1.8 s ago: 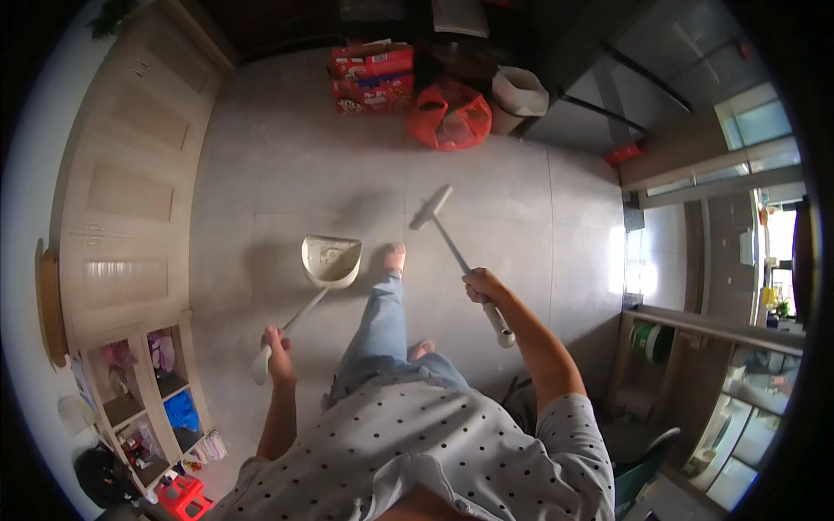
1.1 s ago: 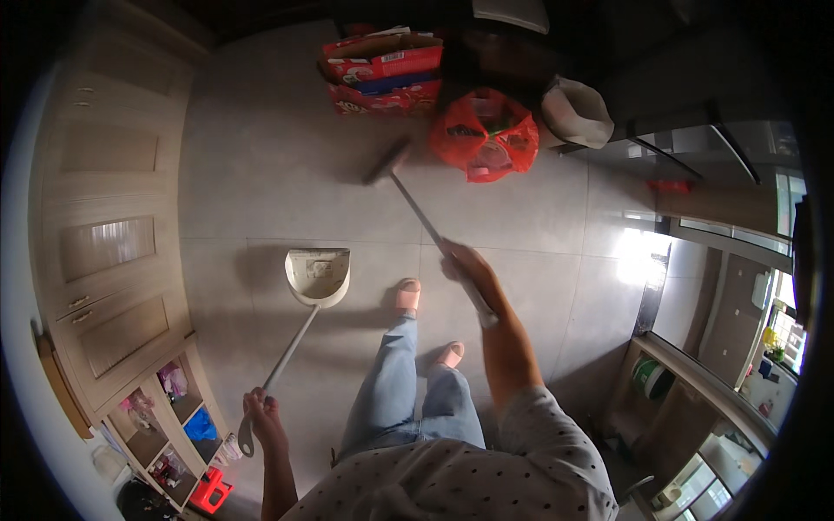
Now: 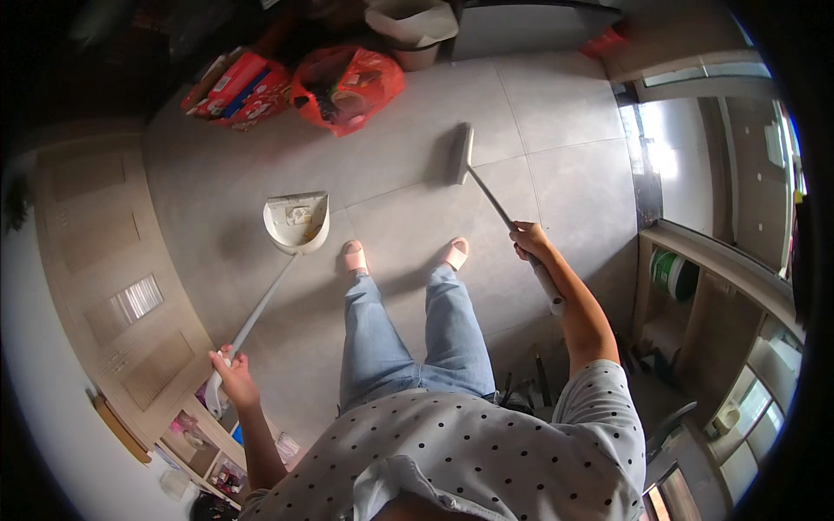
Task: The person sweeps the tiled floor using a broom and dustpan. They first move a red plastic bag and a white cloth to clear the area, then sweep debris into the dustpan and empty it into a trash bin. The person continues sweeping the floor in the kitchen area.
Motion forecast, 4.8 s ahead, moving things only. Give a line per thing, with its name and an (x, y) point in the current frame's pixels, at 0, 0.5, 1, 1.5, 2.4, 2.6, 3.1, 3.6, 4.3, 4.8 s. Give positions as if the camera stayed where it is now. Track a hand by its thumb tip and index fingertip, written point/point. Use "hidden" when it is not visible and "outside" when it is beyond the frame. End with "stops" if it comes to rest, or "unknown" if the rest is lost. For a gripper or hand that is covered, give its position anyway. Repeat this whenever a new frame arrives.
long-handled grey and white broom: (496, 208) (506, 216) (527, 197) (512, 172) (493, 155) (490, 152) (488, 138) (374, 82) (388, 82) (472, 121)
long-handled white dustpan: (297, 224) (352, 194) (371, 173) (357, 157) stops
red plastic bag: (345, 89) (345, 89) (345, 89) (345, 89) (345, 89) (351, 84) (329, 66) (259, 104) (289, 86) (323, 73)
left hand: (211, 357)/(220, 349) (267, 305)/(272, 299) (295, 248)/(299, 248) (364, 236)/(369, 240) (334, 92)/(317, 93) (355, 93)/(344, 83) (291, 85)/(292, 88) (207, 137)/(202, 143) (247, 114)/(245, 118) (302, 90)/(301, 94)
right hand: (512, 235)/(509, 232) (524, 244)/(516, 234) (549, 240)/(547, 225) (534, 209)/(535, 198) (528, 198)/(529, 186) (522, 198)/(524, 188) (534, 176)/(531, 162) (393, 91)/(391, 89) (405, 90)/(405, 92) (500, 144)/(503, 141)

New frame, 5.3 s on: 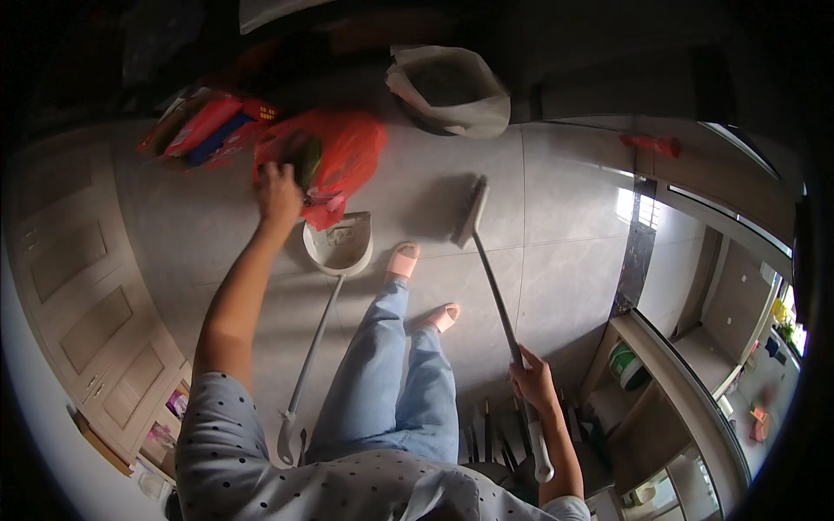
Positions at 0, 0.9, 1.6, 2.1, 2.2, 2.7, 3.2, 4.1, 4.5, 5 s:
long-handled grey and white broom: (502, 310) (499, 311) (456, 179) (481, 244) (473, 223) (491, 292) (488, 290) (488, 262) (508, 283) (513, 286)
trash bin with white liner: (448, 91) (427, 131) (399, 257) (383, 245) (383, 245) (402, 213) (392, 78) (404, 91) stops
left hand: (295, 182)/(293, 171) (408, 165)/(397, 159) (378, 296)/(372, 291) (365, 288)/(359, 281) (365, 285)/(359, 279) (378, 256)/(372, 249) (393, 127)/(388, 124) (410, 129)/(415, 126) (423, 216)/(423, 215) (413, 371)/(413, 359)
right hand: (512, 366)/(517, 346) (514, 401)/(523, 381) (472, 208)/(469, 199) (506, 308)/(506, 290) (494, 265)/(491, 250) (504, 337)/(501, 326) (500, 361)/(505, 343) (502, 319)/(502, 304) (515, 337)/(515, 324) (517, 312)/(513, 296)

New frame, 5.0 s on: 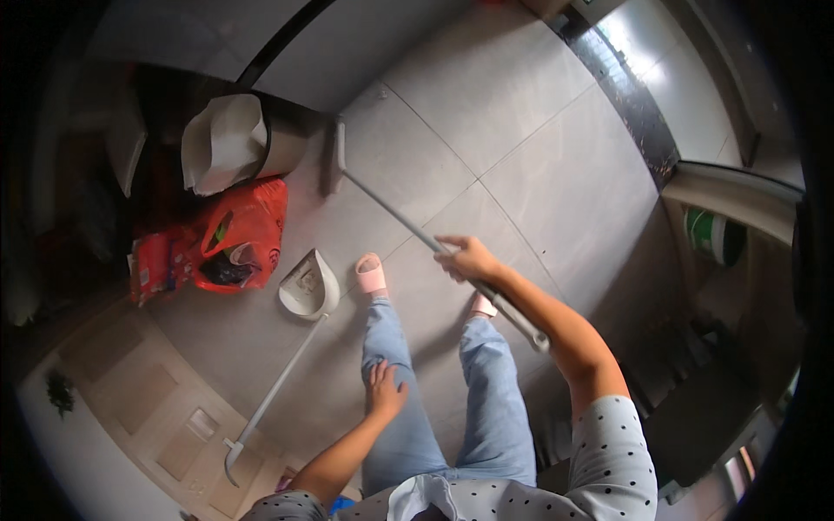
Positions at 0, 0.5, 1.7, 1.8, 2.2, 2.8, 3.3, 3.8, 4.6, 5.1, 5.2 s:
long-handled grey and white broom: (417, 231) (494, 216) (442, 195) (455, 178) (493, 191) (503, 139) (554, 224) (603, 156) (590, 212) (575, 323) (579, 336)
left hand: (401, 382)/(394, 369) (426, 377)/(422, 374) (419, 365)/(416, 362) (419, 365)/(416, 362) (419, 364)/(416, 361) (419, 364)/(416, 361) (418, 362)/(415, 361) (426, 358)/(421, 356) (306, 419)/(309, 423) (243, 416)/(250, 414) (240, 415)/(248, 411)
right hand: (438, 257)/(437, 240) (512, 263)/(510, 245) (447, 213)/(443, 196) (458, 193)/(454, 178) (500, 217)/(495, 200) (506, 149)/(504, 136) (566, 278)/(565, 262) (602, 178)/(602, 171) (574, 247)/(576, 224) (560, 358)/(574, 337) (565, 357)/(575, 342)

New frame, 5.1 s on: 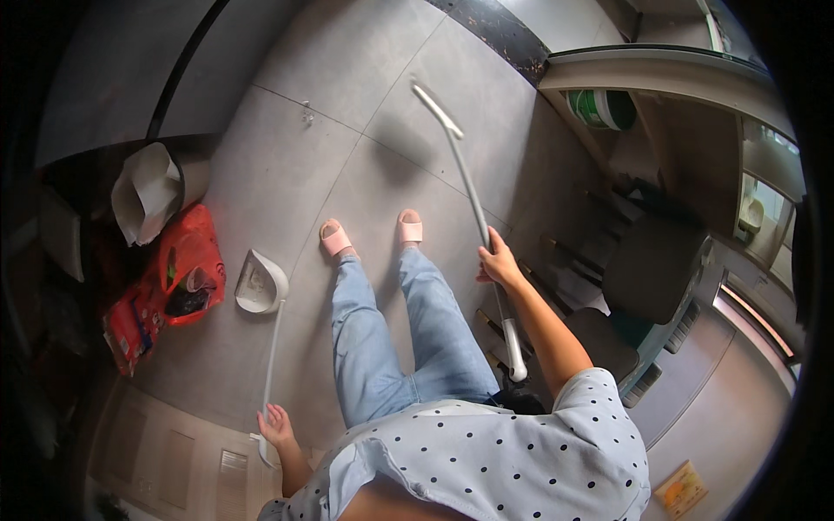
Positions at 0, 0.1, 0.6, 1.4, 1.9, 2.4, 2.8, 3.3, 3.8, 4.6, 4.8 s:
long-handled grey and white broom: (478, 215) (489, 225) (413, 219) (481, 194) (525, 236) (453, 204) (487, 159) (409, 151) (402, 155) (343, 210) (392, 203)
long-handled white dustpan: (261, 284) (262, 283) (263, 281) (277, 265) (285, 236) (294, 237) (290, 240) (286, 243) (281, 246) (289, 297) (296, 300)
left hand: (257, 412)/(261, 410) (254, 412)/(259, 408) (247, 418)/(254, 417) (230, 418)/(232, 414) (232, 405)/(232, 397) (236, 409)/(242, 401) (250, 428)/(253, 417) (257, 425)/(248, 413) (246, 399)/(245, 387) (272, 452)/(278, 445) (277, 457)/(283, 449)
right hand: (477, 247)/(484, 227) (484, 245)/(489, 231) (412, 248)/(413, 238) (475, 211)/(487, 204) (517, 247)/(514, 246) (456, 234)/(453, 227) (476, 184)/(481, 178) (417, 169)/(420, 154) (443, 168)/(430, 154) (359, 220)/(357, 206) (412, 224)/(409, 207)

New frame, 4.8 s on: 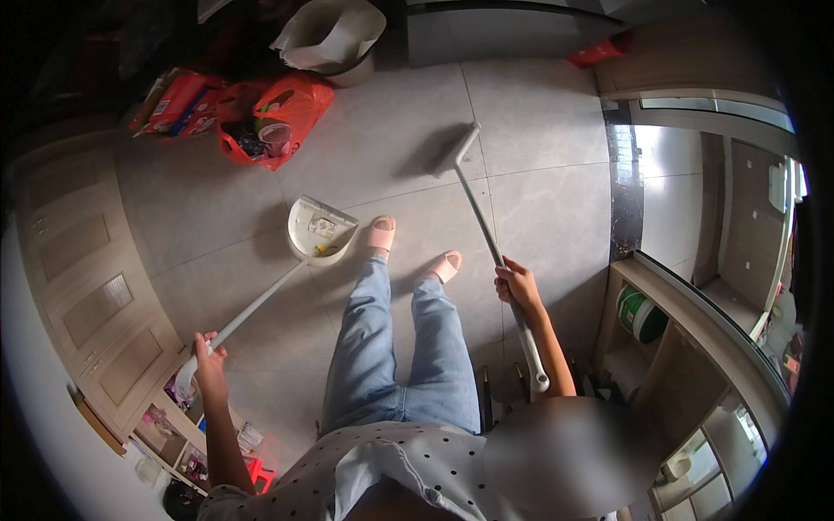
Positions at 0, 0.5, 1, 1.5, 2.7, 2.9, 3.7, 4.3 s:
long-handled grey and white broom: (491, 244) (452, 240) (471, 195) (522, 259) (515, 278) (488, 273) (440, 274) (413, 299)
long-handled white dustpan: (322, 232) (325, 233) (398, 188) (447, 201) (437, 202) (444, 209) (380, 230) (201, 384)
left hand: (196, 336)/(206, 334) (206, 337)/(216, 334) (272, 268)/(279, 271) (364, 244)/(357, 246) (379, 232)/(371, 240) (383, 232)/(374, 241) (337, 262)/(336, 264) (178, 418)/(189, 409)
right hand: (493, 270)/(495, 257) (463, 269)/(462, 255) (474, 210)/(472, 203) (527, 288)/(529, 273) (515, 310)/(518, 287) (484, 301)/(489, 279) (457, 312)/(453, 292) (462, 376)/(466, 351)

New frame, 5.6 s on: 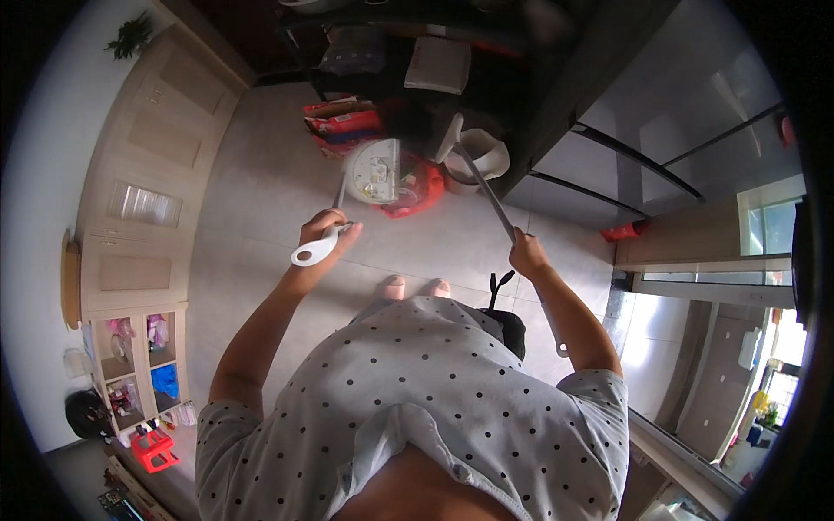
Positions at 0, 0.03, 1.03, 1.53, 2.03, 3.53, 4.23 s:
long-handled grey and white broom: (503, 219) (502, 219) (526, 232) (527, 238) (523, 243) (427, 281) (428, 261)
long-handled white dustpan: (373, 172) (371, 170) (407, 151) (405, 131) (382, 152) (350, 144) (354, 159)
left hand: (357, 228)/(345, 228) (355, 227)/(342, 227) (359, 221)/(351, 220) (356, 165)/(349, 166) (352, 191)/(343, 188) (312, 173)/(302, 171) (301, 190)/(293, 185)
right hand: (517, 246)/(515, 232) (517, 247)/(514, 233) (526, 250)/(526, 251) (528, 257)/(527, 257) (525, 268)/(522, 265) (426, 306)/(428, 298) (424, 275)/(432, 264)

